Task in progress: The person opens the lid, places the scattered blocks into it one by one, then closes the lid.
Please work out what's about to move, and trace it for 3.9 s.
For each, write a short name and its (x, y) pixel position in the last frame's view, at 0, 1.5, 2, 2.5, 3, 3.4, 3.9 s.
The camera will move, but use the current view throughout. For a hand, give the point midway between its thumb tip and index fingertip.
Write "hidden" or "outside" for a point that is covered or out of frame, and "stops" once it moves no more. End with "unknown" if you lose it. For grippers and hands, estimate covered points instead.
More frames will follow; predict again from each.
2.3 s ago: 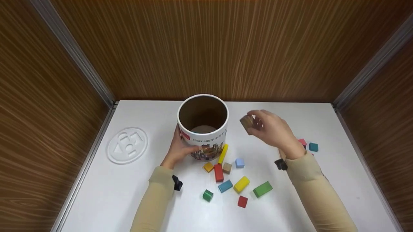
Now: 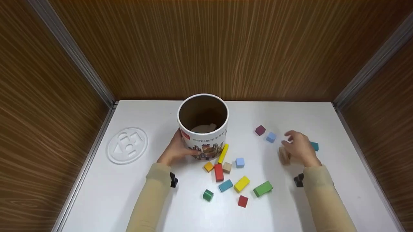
natural wood cylinder: hidden hidden (289, 151) (279, 141) (269, 127) (256, 115) (233, 107)
right hand: (286, 137) (297, 154) (294, 149) (284, 138) (269, 125) (260, 112) (239, 106)

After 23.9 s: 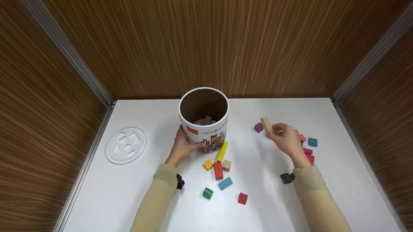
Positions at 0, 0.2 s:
right hand: (271, 129) (265, 123)

